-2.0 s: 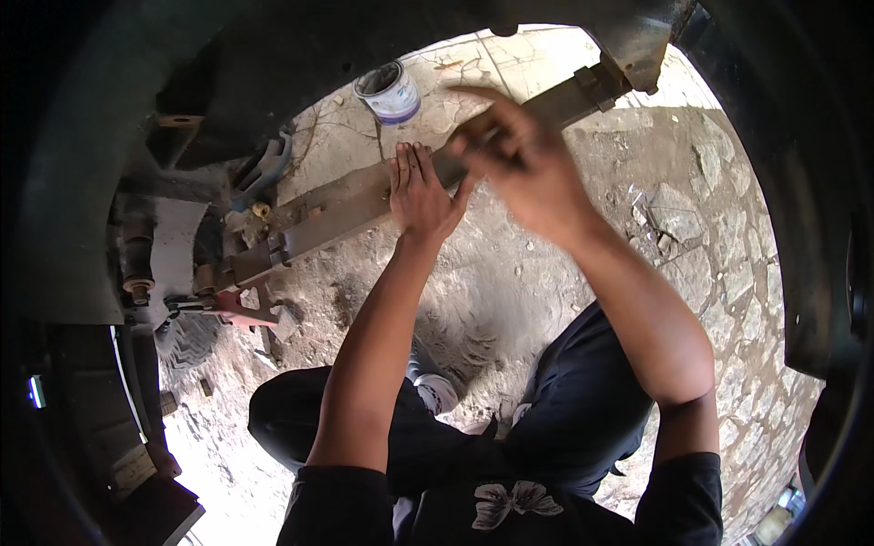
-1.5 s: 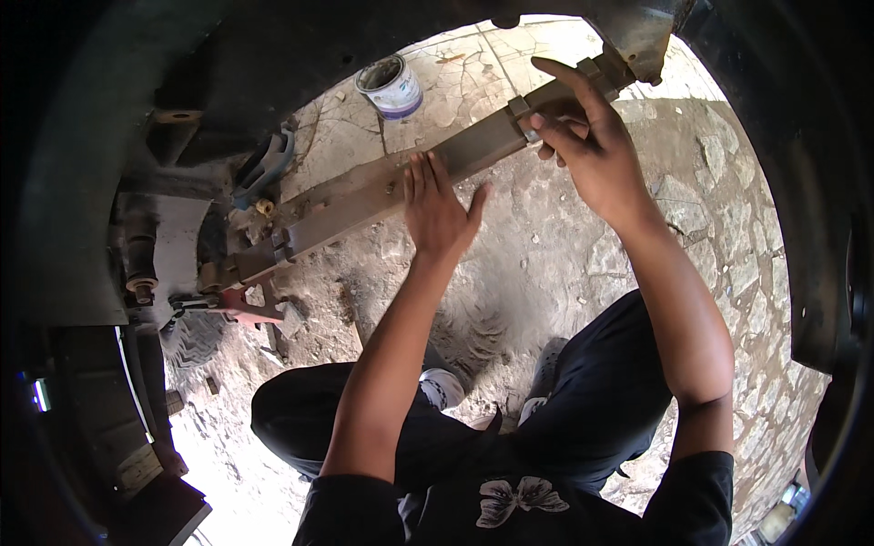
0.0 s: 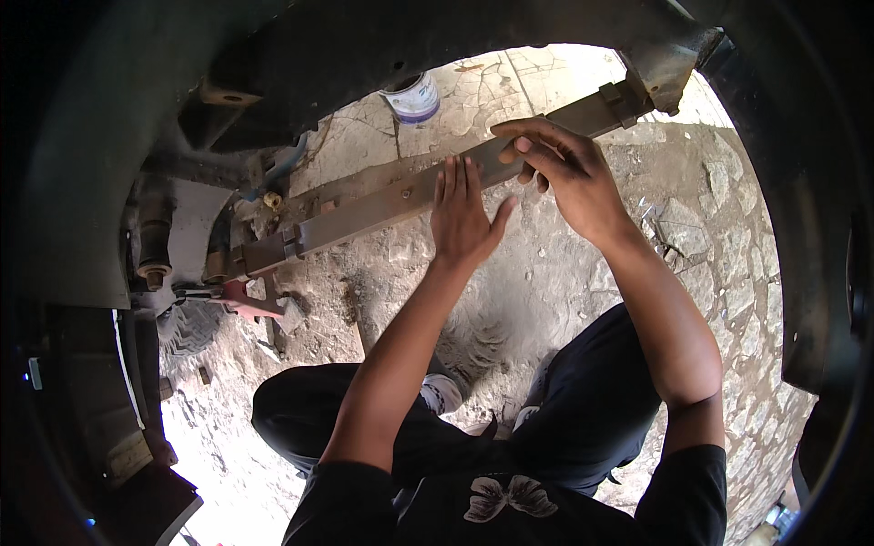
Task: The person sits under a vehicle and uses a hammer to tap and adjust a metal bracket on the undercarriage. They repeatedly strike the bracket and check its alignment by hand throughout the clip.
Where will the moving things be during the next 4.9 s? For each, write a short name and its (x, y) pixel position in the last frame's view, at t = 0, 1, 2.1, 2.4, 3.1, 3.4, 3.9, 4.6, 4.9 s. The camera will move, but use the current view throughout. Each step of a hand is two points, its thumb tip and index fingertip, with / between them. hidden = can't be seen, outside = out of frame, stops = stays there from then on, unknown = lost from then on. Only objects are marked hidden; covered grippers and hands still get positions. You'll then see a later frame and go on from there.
small folded piece of reddish-brown sandpaper: hidden (467, 139) (490, 145) (466, 182) (523, 241) (538, 202) (506, 226) (513, 234) (502, 243)
left hand: (511, 200)/(466, 161) (507, 182)/(467, 141) (476, 173)/(485, 152) (462, 189)/(467, 177) (508, 260)/(510, 237) (524, 228)/(524, 191) (481, 212)/(481, 178) (497, 241)/(493, 200) (499, 254)/(500, 230)
right hand: (519, 138)/(501, 134) (536, 127)/(511, 144) (504, 130)/(494, 125) (492, 128)/(484, 117) (528, 250)/(532, 212) (554, 232)/(549, 186) (531, 239)/(513, 198) (517, 238)/(513, 229) (522, 272)/(515, 233)

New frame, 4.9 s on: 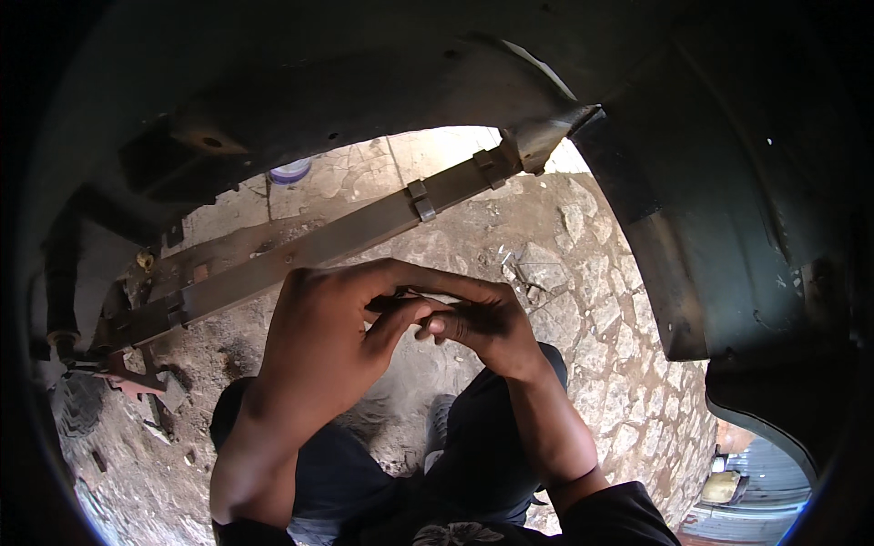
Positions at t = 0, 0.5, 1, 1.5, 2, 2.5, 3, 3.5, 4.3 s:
small folded piece of reddish-brown sandpaper: (414, 300) (437, 283) (440, 293) (441, 298) (454, 295) (467, 298) (465, 292) (470, 317) (452, 312)
left hand: (420, 310)/(417, 289) (410, 302)/(407, 286) (403, 297)/(399, 282) (426, 312)/(436, 289) (449, 323)/(456, 277) (452, 321)/(457, 282) (449, 318)/(463, 280) (464, 313)/(467, 286) (445, 300)/(444, 283)
right hand: (430, 323)/(419, 290) (461, 293)/(454, 277) (457, 304)/(449, 284) (453, 308)/(444, 283) (468, 312)/(463, 285) (464, 322)/(471, 297) (470, 304)/(470, 295) (471, 305)/(483, 287) (447, 302)/(445, 281)

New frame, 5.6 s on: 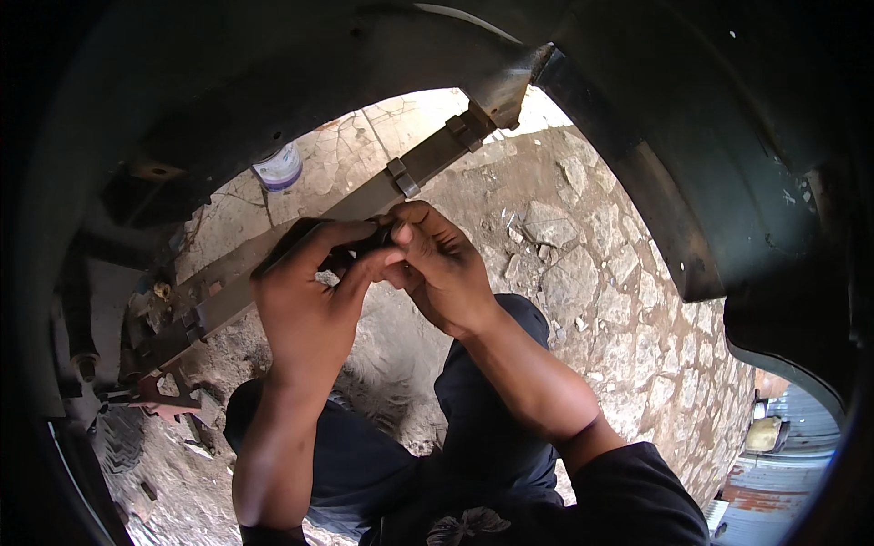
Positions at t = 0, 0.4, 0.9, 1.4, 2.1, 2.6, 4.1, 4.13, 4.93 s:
small folded piece of reddish-brown sandpaper: (392, 253) (416, 251) hidden hidden hidden hidden hidden hidden hidden
left hand: (385, 250)/(373, 229) (429, 209)/(426, 188) (400, 234)/(393, 222) (366, 278)/(365, 260) (376, 324)/(380, 304) (311, 332)/(314, 312) (309, 340)/(305, 312) (312, 340)/(309, 312) (321, 338)/(319, 310)
right hand: (408, 229)/(384, 221) (430, 221)/(436, 203) (549, 121)/(550, 123) (475, 125)/(485, 106) (484, 120)/(486, 105) (495, 120)/(495, 111) (494, 125)/(495, 112) (494, 124)/(494, 110) (498, 111)/(504, 110)

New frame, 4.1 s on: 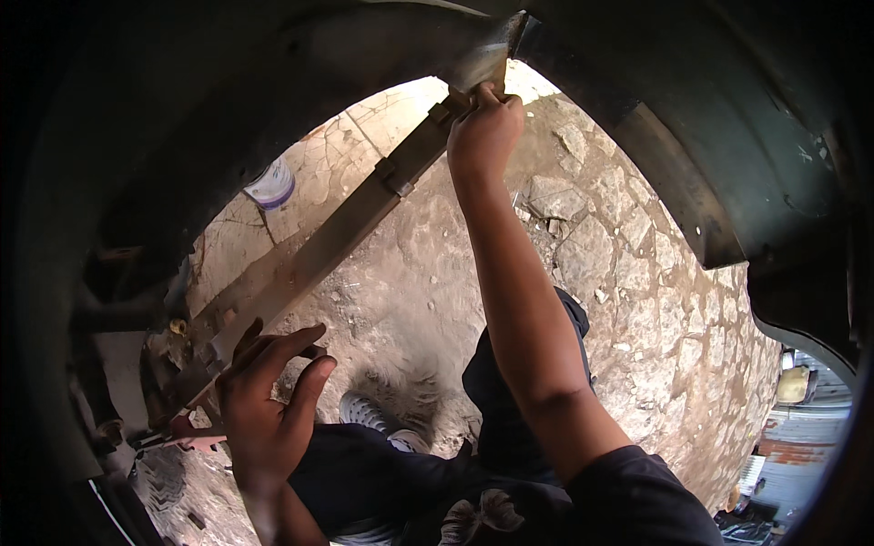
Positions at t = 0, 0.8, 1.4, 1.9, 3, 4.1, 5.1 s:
left hand: (321, 368)/(314, 339) (329, 364)/(323, 337) (347, 358)/(336, 332) (336, 360)/(323, 333) (342, 377)/(327, 350) (371, 374)/(355, 326) (356, 370)/(340, 332)
right hand: (478, 106)/(476, 91) (480, 92)/(486, 89) (484, 97)/(482, 88) (477, 99)/(473, 87) (498, 97)/(492, 87) (490, 87)/(491, 74) (491, 84)/(490, 74)

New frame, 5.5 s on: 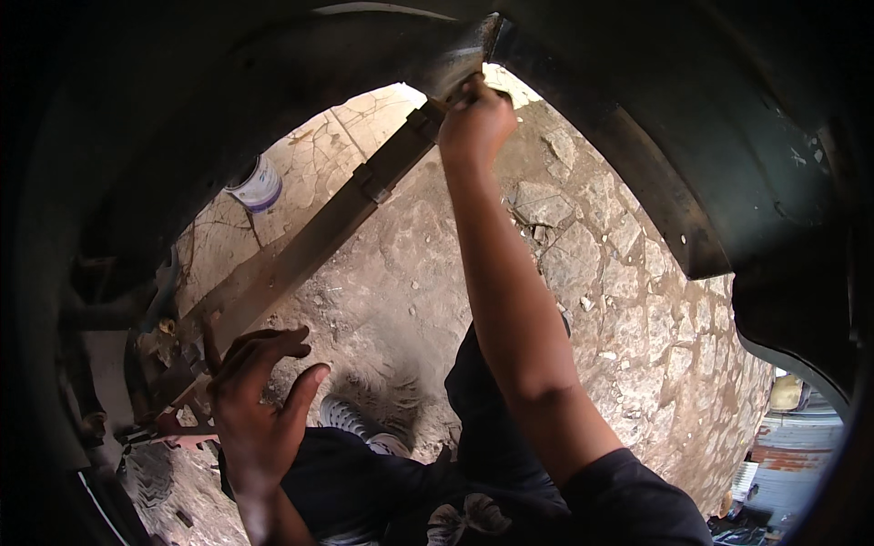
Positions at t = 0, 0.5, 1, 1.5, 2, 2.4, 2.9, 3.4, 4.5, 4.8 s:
left hand: (316, 373)/(300, 344) (307, 381)/(289, 350) (311, 381)/(292, 351) (309, 386)/(293, 357) (319, 384)/(302, 355) (315, 384)/(300, 354) (297, 385)/(286, 357) (310, 376)/(300, 349) (311, 398)/(298, 373) (321, 393)/(304, 370)
right hand: (470, 90)/(468, 86) (473, 88)/(473, 79) (472, 88)/(470, 78) (473, 84)/(472, 76) (472, 88)/(470, 82) (463, 86)/(462, 76) (463, 87)/(461, 79) (447, 99)/(450, 93) (458, 91)/(464, 92) (460, 88)/(463, 91)

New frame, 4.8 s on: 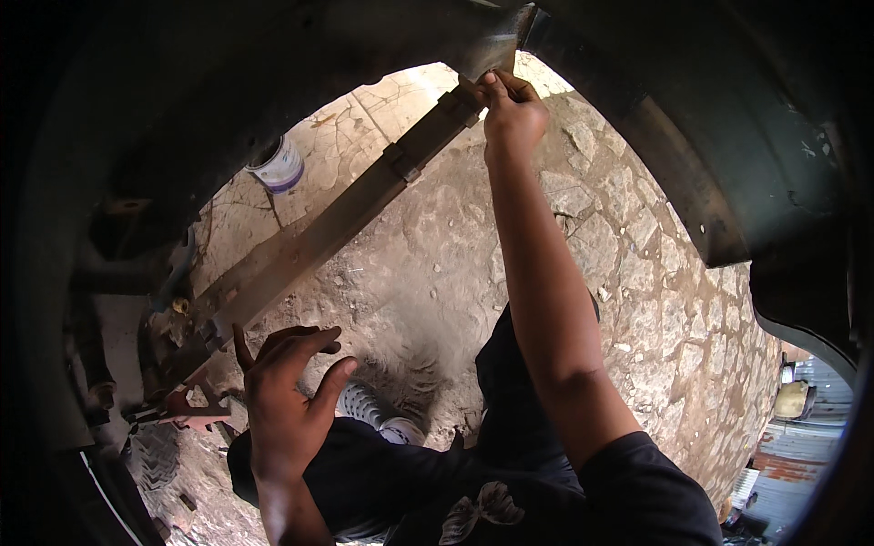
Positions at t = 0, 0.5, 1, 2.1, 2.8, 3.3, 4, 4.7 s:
small folded piece of reddish-brown sandpaper: (486, 82) (500, 82) (490, 78) (308, 202) (297, 295) (308, 304) (312, 295) (306, 274)
left hand: (349, 361)/(332, 337) (354, 366)/(342, 340) (355, 370)/(339, 346) (303, 320)/(302, 300) (287, 309)/(280, 292) (294, 307)/(288, 298) (287, 300)/(280, 283) (300, 300)/(287, 277)
right hand: (493, 70)/(496, 74) (509, 70)/(513, 69) (498, 69)/(503, 71) (323, 194)/(313, 187) (310, 295)/(302, 281) (317, 299)/(307, 291) (334, 302)/(310, 283) (318, 297)/(291, 250)

